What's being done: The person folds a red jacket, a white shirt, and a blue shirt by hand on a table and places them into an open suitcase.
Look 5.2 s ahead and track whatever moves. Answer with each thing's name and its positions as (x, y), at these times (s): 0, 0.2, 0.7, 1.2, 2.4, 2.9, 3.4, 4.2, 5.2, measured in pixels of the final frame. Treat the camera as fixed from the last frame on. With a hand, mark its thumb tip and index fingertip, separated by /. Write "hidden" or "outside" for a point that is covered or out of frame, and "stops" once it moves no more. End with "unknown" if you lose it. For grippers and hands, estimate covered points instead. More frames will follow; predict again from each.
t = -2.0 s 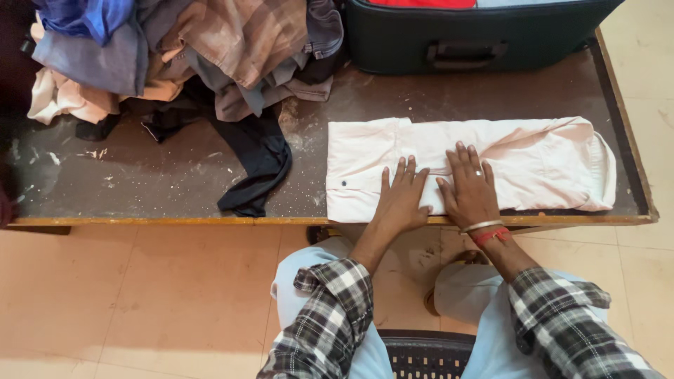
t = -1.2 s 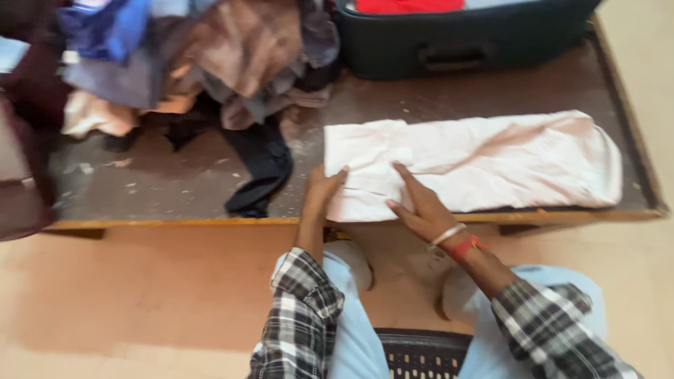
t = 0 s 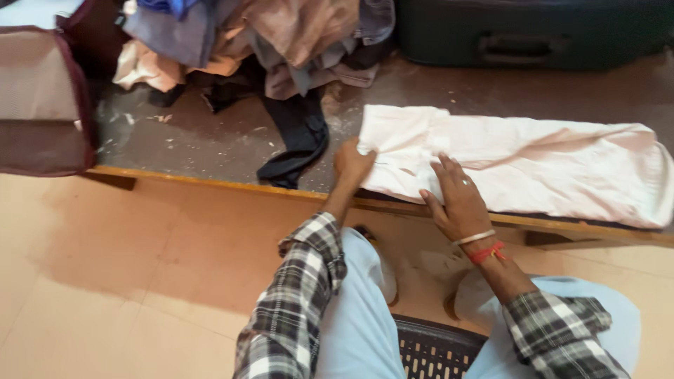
white collared shirt: (511, 166) (486, 162) (499, 162) (515, 157) (516, 159) (514, 158) (508, 157) (506, 152) (521, 154)
left hand: (377, 151)/(361, 141) (351, 147)/(341, 137) (408, 122)/(397, 95) (511, 186)/(497, 151) (448, 203)/(445, 167) (457, 198)/(450, 160) (457, 147)/(455, 123) (455, 143)/(448, 120) (598, 114)/(572, 101)
right hand: (424, 193)/(435, 163) (427, 192)/(439, 163) (470, 140)/(455, 132) (514, 127)/(482, 138) (441, 166)/(459, 124) (452, 160)/(457, 131) (468, 147)/(493, 112) (598, 149)/(622, 133) (615, 169)/(598, 185)

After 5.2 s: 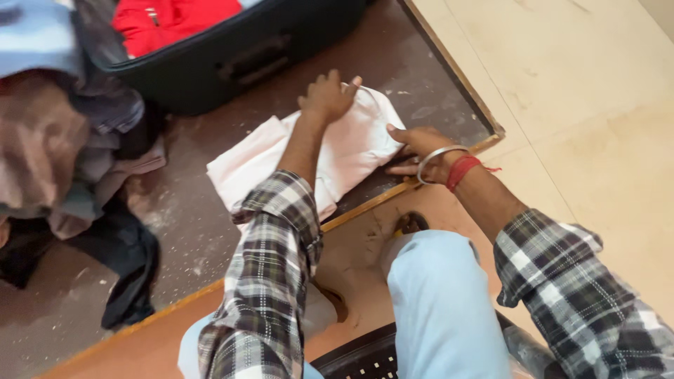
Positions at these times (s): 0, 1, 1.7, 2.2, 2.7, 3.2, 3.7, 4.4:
white collared shirt: (321, 153) (282, 178) (247, 195) (236, 193) (252, 182) (288, 160) (260, 193) (269, 176)
left hand: (358, 81)/(339, 77) (268, 113)/(282, 95) (218, 182)/(214, 155) (257, 201)/(234, 175) (262, 207)/(242, 182) (263, 198)/(228, 166) (255, 181)/(233, 143) (277, 190)/(240, 163)
right hand: (391, 129)/(395, 144) (324, 179)/(335, 152) (242, 265)/(233, 229) (274, 225)/(281, 214) (270, 188)/(264, 155) (301, 212)/(308, 169) (285, 224)/(270, 202) (286, 186)/(295, 128)

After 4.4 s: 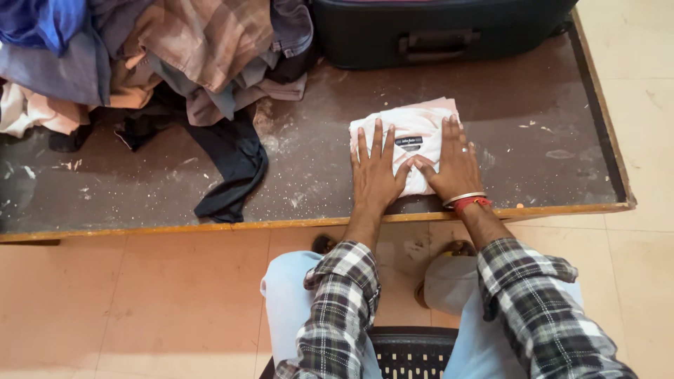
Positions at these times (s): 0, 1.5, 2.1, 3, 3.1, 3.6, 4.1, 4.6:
white collared shirt: (406, 147) (408, 149) (409, 145) (411, 146) (412, 147) (416, 158) (421, 159) (430, 143)
left hand: (410, 162)/(391, 127) (406, 163)/(385, 129) (404, 159)/(377, 128) (406, 159)/(378, 125) (405, 162)/(377, 126) (384, 147)/(354, 146) (391, 157)/(365, 135) (399, 140)/(383, 127)
right hand: (415, 163)/(448, 118) (415, 165)/(447, 124) (417, 161)/(450, 118) (418, 162)/(450, 119) (421, 165)/(452, 119) (453, 144)/(485, 130) (456, 169)/(482, 152) (461, 151)/(480, 138)

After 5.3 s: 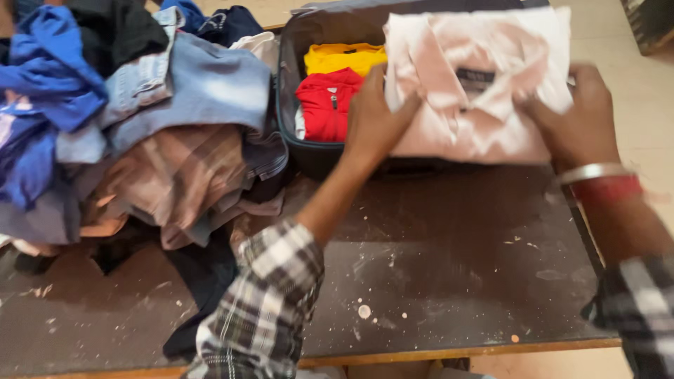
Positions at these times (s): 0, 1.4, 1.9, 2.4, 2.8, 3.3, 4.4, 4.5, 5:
white collared shirt: (476, 86) (437, 59) (417, 86) (418, 90) (425, 78) (422, 76) (448, 64) stops
blue printed t-shirt: (42, 100) (42, 100) (42, 100) (42, 100) (42, 100) (42, 100) (42, 100) (42, 100) (44, 124)
left hand: (423, 91)/(398, 68) (423, 90)/(424, 59) (424, 87)/(412, 64) (426, 93)/(413, 70) (439, 125)/(419, 74) (430, 130)/(411, 81) (149, 268)/(150, 257) (146, 254)/(146, 243) (85, 172)/(54, 154)
right hand: (520, 98)/(550, 79) (455, 78)/(443, 45) unknown

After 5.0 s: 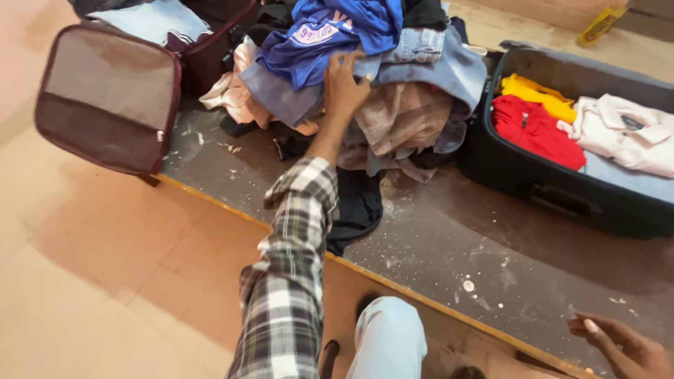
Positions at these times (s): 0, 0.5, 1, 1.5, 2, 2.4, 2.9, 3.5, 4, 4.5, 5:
blue printed t-shirt: (326, 34) (324, 41) (382, 161) (432, 283) (512, 312) (501, 298) (506, 308) (543, 306) (544, 321) (527, 312) (540, 328)
left hand: (368, 77)/(361, 56) (383, 63)/(382, 64) (491, 232)/(490, 232) outside (436, 304)/(435, 269) (436, 291)/(437, 268) (429, 276)/(429, 249) (437, 228)/(426, 227) (449, 288)/(442, 261) (438, 295)/(447, 280) (450, 292)/(446, 283)
right hand: (589, 325)/(583, 319) (580, 327)/(575, 323) (565, 333)/(547, 317) (543, 342)/(533, 333) outside (580, 360)/(592, 347) (480, 335)/(496, 325) (631, 361)/(630, 355) outside/(673, 378) (544, 362)/(562, 338) (542, 358)/(560, 345)

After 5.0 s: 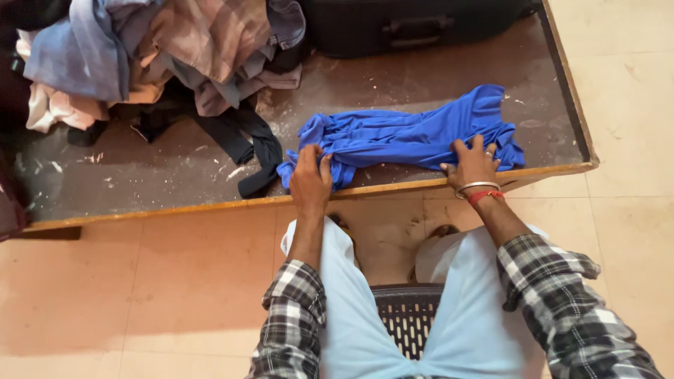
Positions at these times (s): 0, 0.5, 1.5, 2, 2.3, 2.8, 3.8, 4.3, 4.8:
blue printed t-shirt: (405, 139) (417, 135) (401, 136) (413, 69) (410, 102) (417, 111) (413, 117) (420, 113) (426, 110)
left hand: (327, 156)/(320, 150) (320, 160)/(321, 152) (290, 120)/(295, 110) outside (334, 111)/(314, 87) (329, 143)/(297, 135) (307, 79)/(295, 74) (327, 181)/(303, 196) (298, 163)/(296, 166)
right hand: (444, 169)/(452, 150) (455, 165)/(462, 152) (542, 114)/(545, 112) (545, 34)/(562, 24) (495, 94)/(514, 64) (508, 149)/(528, 145) (551, 129)/(561, 130) (588, 135)/(590, 125) (569, 146)/(587, 143)

